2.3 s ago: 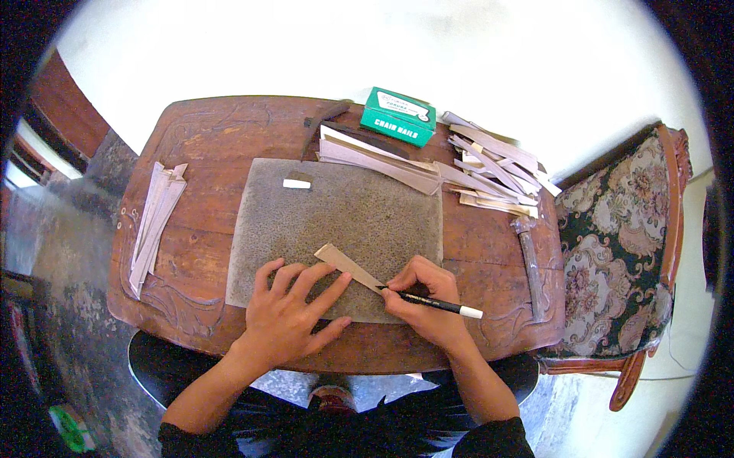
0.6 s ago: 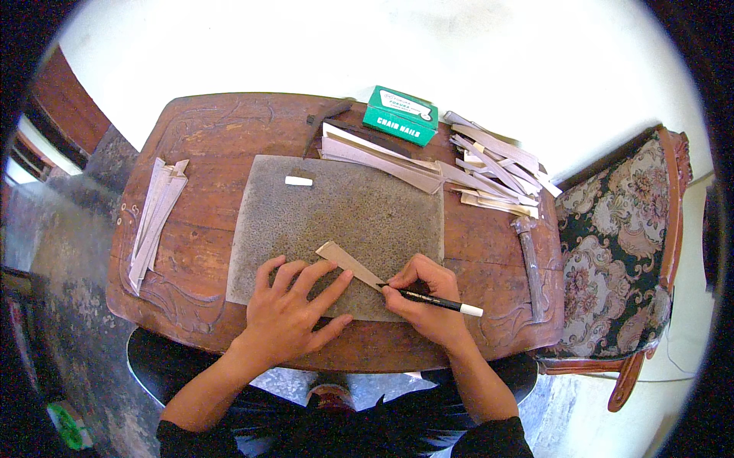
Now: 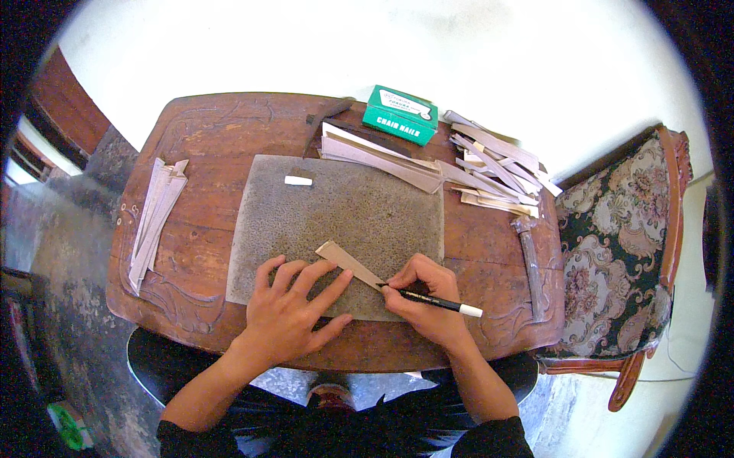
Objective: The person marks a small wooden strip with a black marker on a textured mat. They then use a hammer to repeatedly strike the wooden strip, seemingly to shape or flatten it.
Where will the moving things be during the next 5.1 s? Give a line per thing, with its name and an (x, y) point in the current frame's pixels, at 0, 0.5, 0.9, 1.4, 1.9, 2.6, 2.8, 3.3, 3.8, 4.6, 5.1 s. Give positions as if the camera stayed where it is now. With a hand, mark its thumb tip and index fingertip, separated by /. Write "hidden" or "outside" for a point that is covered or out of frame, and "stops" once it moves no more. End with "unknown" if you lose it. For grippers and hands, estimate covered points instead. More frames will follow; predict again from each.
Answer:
black marker with white end: (431, 300) (433, 299) (444, 300) (435, 305) (435, 303) (434, 304) (434, 304) (434, 304) (434, 304) (436, 303) (457, 304)
right hand: (386, 292)/(400, 289) (387, 290)/(401, 288) (397, 293)/(408, 285) (391, 296)/(406, 291) (391, 294)/(405, 291) (389, 295)/(403, 290) (390, 295)/(404, 291) (389, 294)/(401, 290) (390, 294)/(402, 290) (391, 295)/(404, 290) (408, 294)/(421, 289)

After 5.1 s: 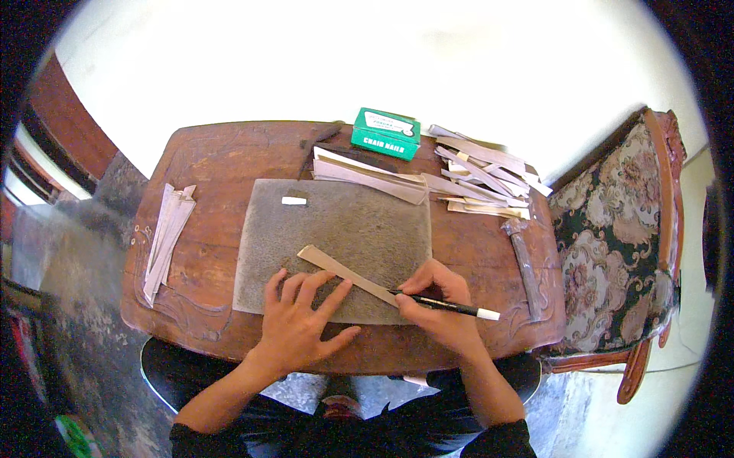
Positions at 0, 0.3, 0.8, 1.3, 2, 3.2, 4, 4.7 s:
black marker with white end: (446, 306) (425, 304) (423, 301) (421, 302) (421, 302) hidden (429, 306) (420, 302)
right hand: (399, 299)/(412, 294) (384, 297)/(395, 291) stops

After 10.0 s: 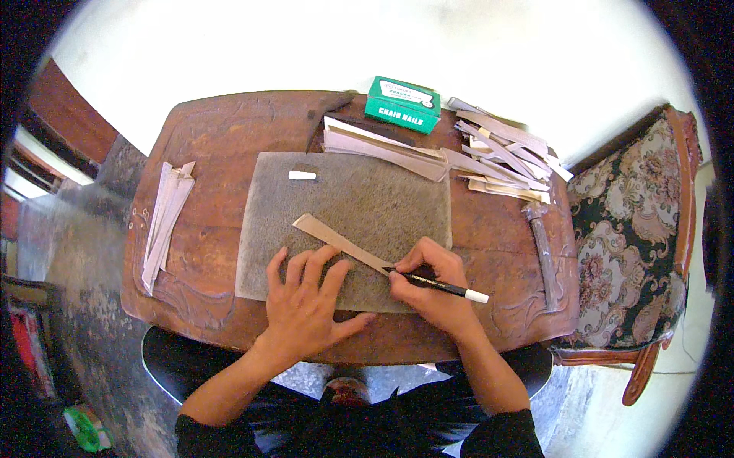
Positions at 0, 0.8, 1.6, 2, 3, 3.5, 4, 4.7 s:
left hand: (366, 315)/(350, 253) (361, 319)/(360, 265) unknown

